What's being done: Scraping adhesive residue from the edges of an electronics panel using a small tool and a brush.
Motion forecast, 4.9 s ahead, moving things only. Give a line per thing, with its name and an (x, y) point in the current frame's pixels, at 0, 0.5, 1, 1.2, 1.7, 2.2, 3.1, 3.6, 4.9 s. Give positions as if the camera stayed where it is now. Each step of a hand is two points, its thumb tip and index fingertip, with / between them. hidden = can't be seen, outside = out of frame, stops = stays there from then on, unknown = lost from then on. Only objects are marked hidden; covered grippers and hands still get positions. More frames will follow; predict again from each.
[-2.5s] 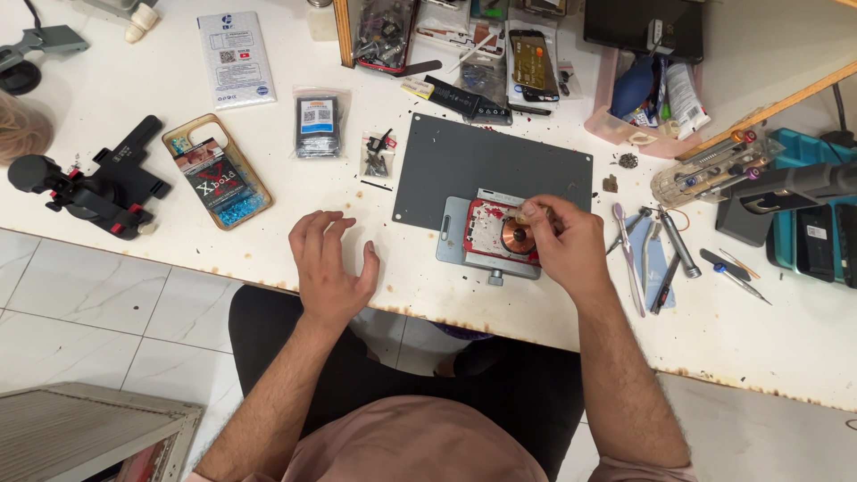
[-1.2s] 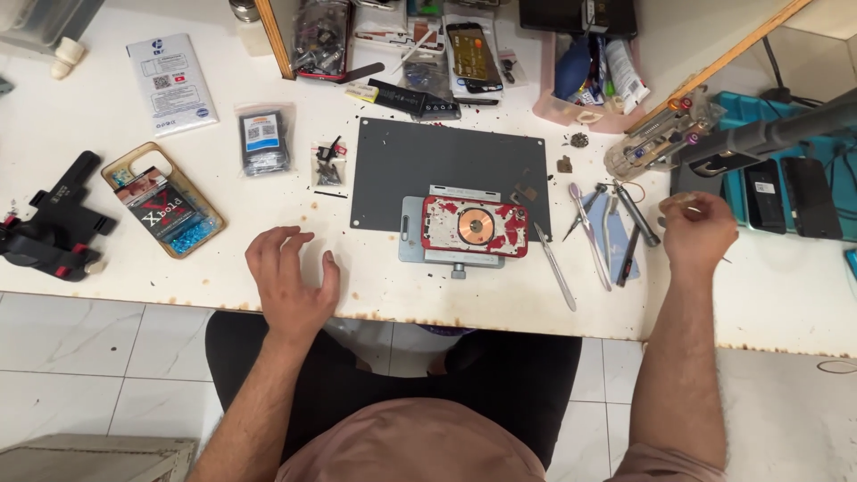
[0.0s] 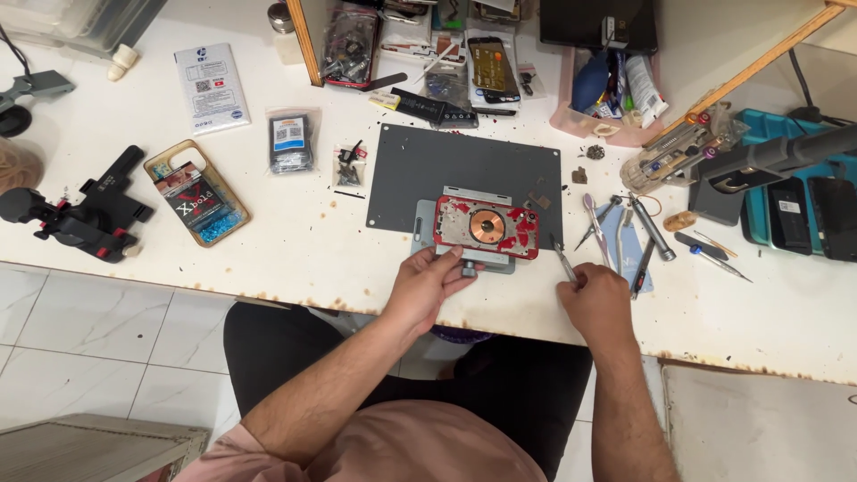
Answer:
red phone frame clamped in grey holder: (479, 230) (469, 191) (467, 191) (462, 201) stops
left hand: (462, 244)/(459, 252) (448, 202)/(446, 205) (452, 205)/(450, 209) (413, 234)/(413, 228) (376, 247)/(368, 227) (376, 245)/(368, 232) (368, 248)/(364, 237) (371, 249)/(366, 242) (382, 271)/(381, 261)
right hand: (573, 287)/(575, 279) (559, 271)/(559, 267) (561, 260)/(562, 248) (560, 263)/(561, 250) (562, 267)/(562, 249) (563, 268)/(561, 250) (564, 279)/(559, 265) (565, 274)/(569, 258) (563, 277)/(570, 265)

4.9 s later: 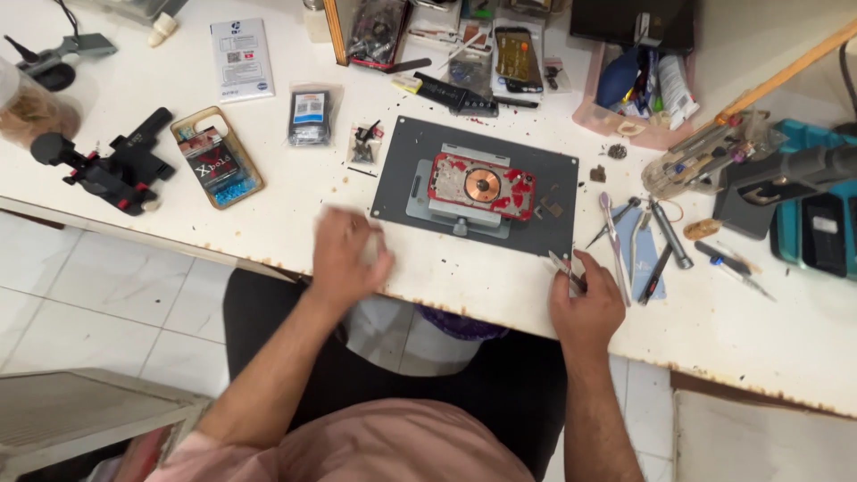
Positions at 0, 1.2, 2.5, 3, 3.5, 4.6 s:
red phone frame clamped in grey holder: (474, 191) (474, 191) (469, 170) stops
slim metal scraper knife: (569, 274) (555, 268) (499, 172) (499, 178) (492, 180) (488, 177)
left hand: (381, 244)/(380, 234) (444, 375)/(436, 379) (455, 180)/(462, 199) (461, 186)/(464, 204) stops
right hand: (567, 267)/(575, 254) (550, 259)/(555, 238) (504, 177)/(499, 162) (496, 177)/(489, 165) (501, 182)/(488, 171) (507, 184)/(487, 171)

